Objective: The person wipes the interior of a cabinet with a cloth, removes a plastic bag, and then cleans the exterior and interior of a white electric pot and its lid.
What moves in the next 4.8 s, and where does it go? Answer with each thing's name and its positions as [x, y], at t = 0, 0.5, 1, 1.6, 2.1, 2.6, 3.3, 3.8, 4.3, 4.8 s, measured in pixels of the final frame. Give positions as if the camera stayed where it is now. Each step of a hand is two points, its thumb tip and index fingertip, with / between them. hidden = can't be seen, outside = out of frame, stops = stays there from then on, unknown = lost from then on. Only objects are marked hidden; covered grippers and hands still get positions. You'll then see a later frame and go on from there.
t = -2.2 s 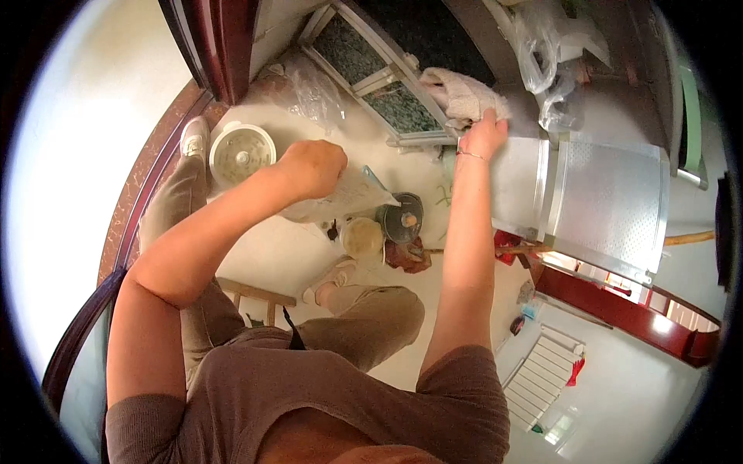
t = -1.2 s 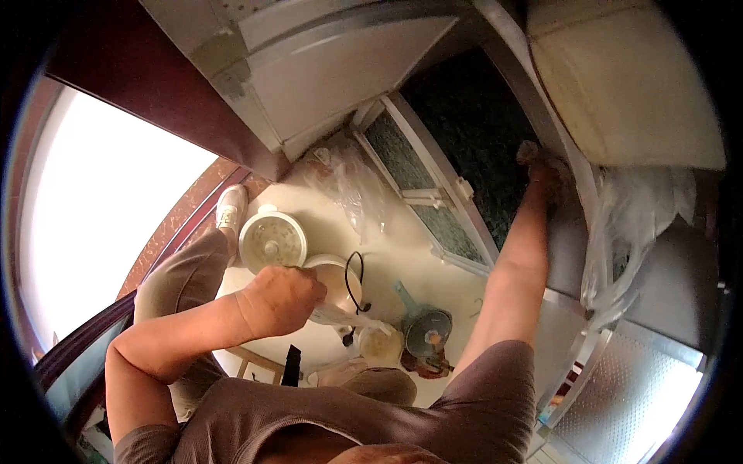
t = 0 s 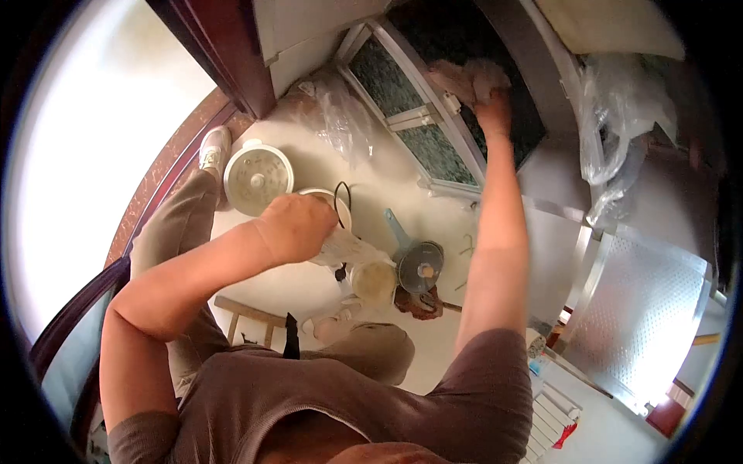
beige cleaning cloth: [474, 80] [482, 124] [402, 26] [494, 133] [479, 127] [434, 195] [337, 320] [329, 336] [324, 347] [343, 349]
translucent plastic bag with contents: [346, 249] [331, 266] [315, 247] [325, 248] [327, 247] [343, 205] [464, 85] hidden hidden hidden
left hand: [314, 229]/[316, 229] [313, 240]/[311, 238] [294, 223]/[297, 222] [304, 224]/[309, 219] [313, 217]/[319, 213] [318, 178]/[320, 165] [419, 45]/[424, 53] unknown
right hand: [478, 98]/[492, 84] [483, 144]/[499, 138] [383, 47]/[388, 30] [488, 154]/[489, 135] [470, 153]/[472, 135] [434, 211]/[446, 197] [346, 348]/[346, 334] unknown

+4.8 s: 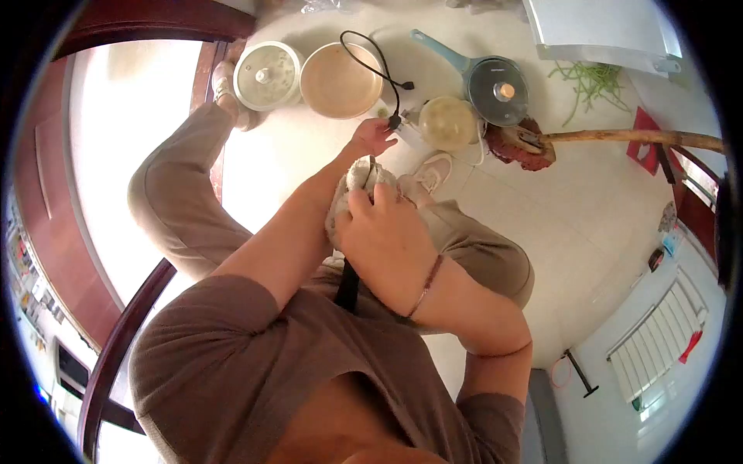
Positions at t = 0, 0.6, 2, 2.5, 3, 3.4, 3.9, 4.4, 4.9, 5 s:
beige cleaning cloth: [360, 186] [368, 194] [457, 216] [458, 229] [485, 252] [445, 203] [465, 202] [447, 203] [383, 222] [385, 217]
white electric pot with handle: [341, 81] [336, 84] [286, 157] [234, 153] [202, 137] [206, 142] [293, 137] [281, 172] [191, 153] [181, 148]
left hand: [387, 117]/[391, 116] [380, 126]/[376, 132] [264, 330]/[256, 297] [243, 342]/[235, 319] [224, 346]/[205, 297] [239, 352]/[221, 312] [284, 329]/[250, 283] [265, 356]/[252, 293] [203, 270]/[239, 265] [194, 265]/[238, 262]
right hand: [357, 229]/[357, 220] [377, 222]/[374, 215] [507, 207]/[497, 178] [538, 222]/[516, 192] [539, 214]/[548, 214] [510, 196]/[477, 150] [490, 174]/[436, 142] [472, 176]/[419, 144] [467, 187]/[403, 155] [478, 177]/[417, 146]

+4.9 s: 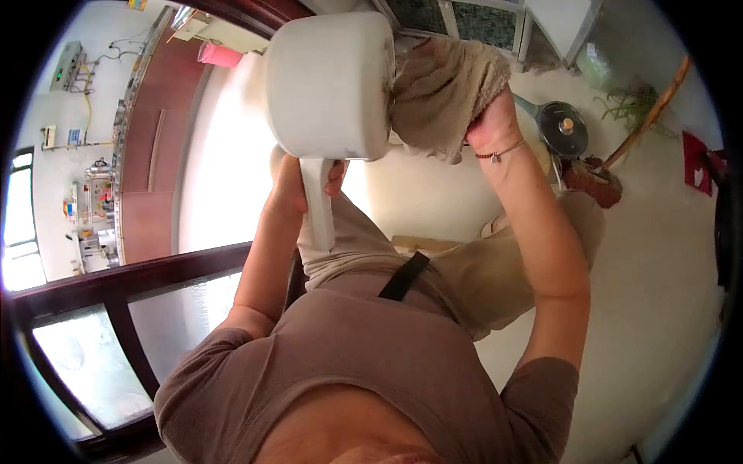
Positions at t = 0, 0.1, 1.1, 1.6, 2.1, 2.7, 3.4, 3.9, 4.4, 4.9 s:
beige cleaning cloth: [447, 95] [449, 95] [395, 89] [448, 39] [459, 33] [444, 47] [408, 83] [414, 83] [433, 66] [420, 66]
white electric pot with handle: [330, 87] [325, 83] [357, 82] [359, 111] [367, 88] [363, 62] [345, 48] [350, 48] [357, 48] [370, 70]
left hand: [312, 132]/[339, 143] [307, 127]/[339, 142] [355, 134]/[382, 153] [320, 140]/[357, 151] [338, 124]/[376, 145] [349, 116]/[375, 145] [350, 99]/[368, 116] [348, 97]/[372, 117] [353, 103]/[378, 122] [368, 118]/[393, 139]
right hand: [482, 51]/[447, 42] [487, 48]/[453, 40] [393, 92]/[401, 53] [452, 30]/[449, 17] [462, 21]/[466, 17] [458, 52]/[459, 31] [434, 68]/[435, 49] [426, 74]/[438, 50] [433, 69]/[446, 47] [428, 58]/[434, 33]

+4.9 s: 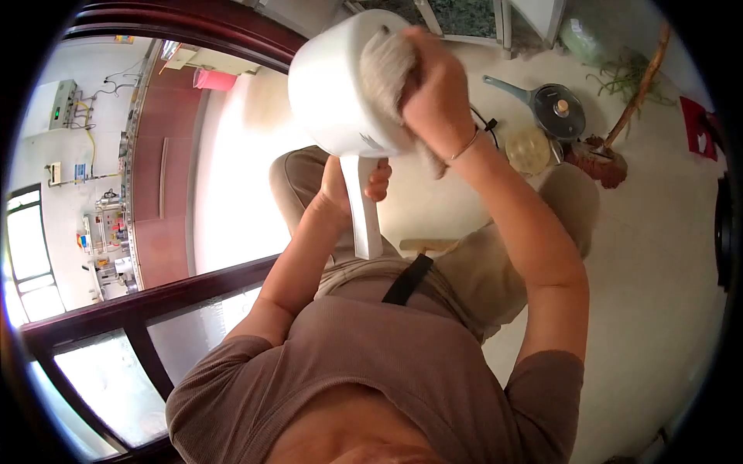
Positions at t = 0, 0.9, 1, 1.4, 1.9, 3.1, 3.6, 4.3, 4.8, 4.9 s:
beige cleaning cloth: [389, 75] [380, 81] [359, 119] [420, 49] [400, 94] [430, 117] [446, 89] [404, 80] [431, 60] [422, 63]
white electric pot with handle: [348, 84] [362, 108] [349, 86] [373, 117] [337, 72] [355, 57] [389, 17] [394, 56] [402, 95] [397, 102]
left hand: [354, 131]/[380, 148] [356, 152]/[373, 161] [353, 148]/[368, 153] [351, 148]/[383, 163] [337, 123]/[360, 143] [353, 104]/[379, 129] [373, 70]/[396, 78] [370, 108]/[389, 119] [366, 143]/[380, 155] [359, 145]/[374, 157]
right hand: [396, 66]/[396, 41] [398, 77]/[389, 57] [375, 113]/[368, 96] [417, 16]/[424, 16] [416, 83]/[413, 63] [452, 47]/[425, 42] [460, 67]/[461, 51] [421, 73]/[415, 54] [431, 37]/[432, 22] [423, 47]/[424, 30]

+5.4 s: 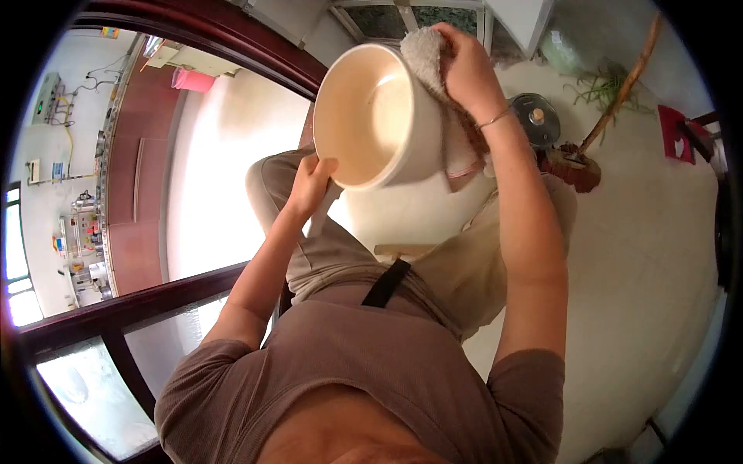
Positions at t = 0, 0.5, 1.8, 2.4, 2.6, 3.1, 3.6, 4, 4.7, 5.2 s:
beige cleaning cloth: [432, 72] [423, 99] [439, 182] [485, 51] [466, 80] [420, 148] [384, 134] [389, 165] [394, 170] [396, 161]
white electric pot with handle: [377, 118] [369, 132] [366, 88] [387, 132] [385, 121] [350, 78] [344, 76] [325, 84] [321, 91] [330, 64]
left hand: [333, 155]/[342, 166] [312, 157]/[317, 162] [363, 127]/[396, 132] [349, 161]/[391, 183] [359, 149]/[398, 174] [344, 105]/[383, 113] [347, 104]/[365, 98] [335, 103]/[355, 94] [340, 107]/[355, 99] [339, 92]/[370, 82]
right hand: [425, 49]/[425, 32] [427, 93]/[429, 70] [411, 104]/[387, 112] [471, 50]/[446, 43] [457, 38]/[430, 33] [428, 79]/[401, 79] [379, 124]/[371, 102] [391, 153]/[384, 123] [398, 162]/[392, 128] [391, 153]/[388, 108]

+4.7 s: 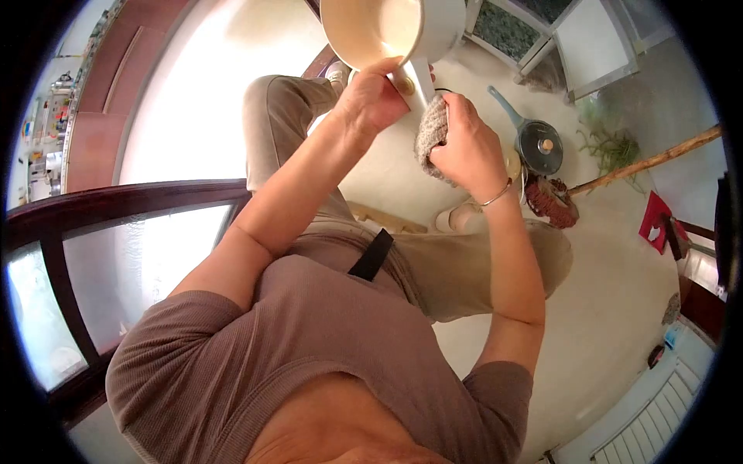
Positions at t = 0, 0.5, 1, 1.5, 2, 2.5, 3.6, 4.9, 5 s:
beige cleaning cloth: [433, 137] [446, 130] [442, 142] [468, 99] [509, 116] [532, 89] [445, 171] [512, 111] [517, 102]
white electric pot with handle: [389, 29] [422, 9] outside [455, 38] [443, 80] [458, 142] [474, 63] outside outside
left hand: [403, 53]/[416, 53] [420, 39]/[448, 46] [412, 33]/[423, 47] [425, 63]/[440, 92] [399, 99]/[406, 128] [386, 147]/[386, 180] [378, 84]/[404, 123] outside outside
right hand: [440, 131]/[449, 98] [444, 120]/[463, 79] [453, 133]/[448, 98] [473, 92]/[490, 70] [526, 78]/[536, 61] [532, 81]/[531, 57] [476, 91]/[449, 79] [543, 83]/[524, 70] [544, 86]/[525, 71]

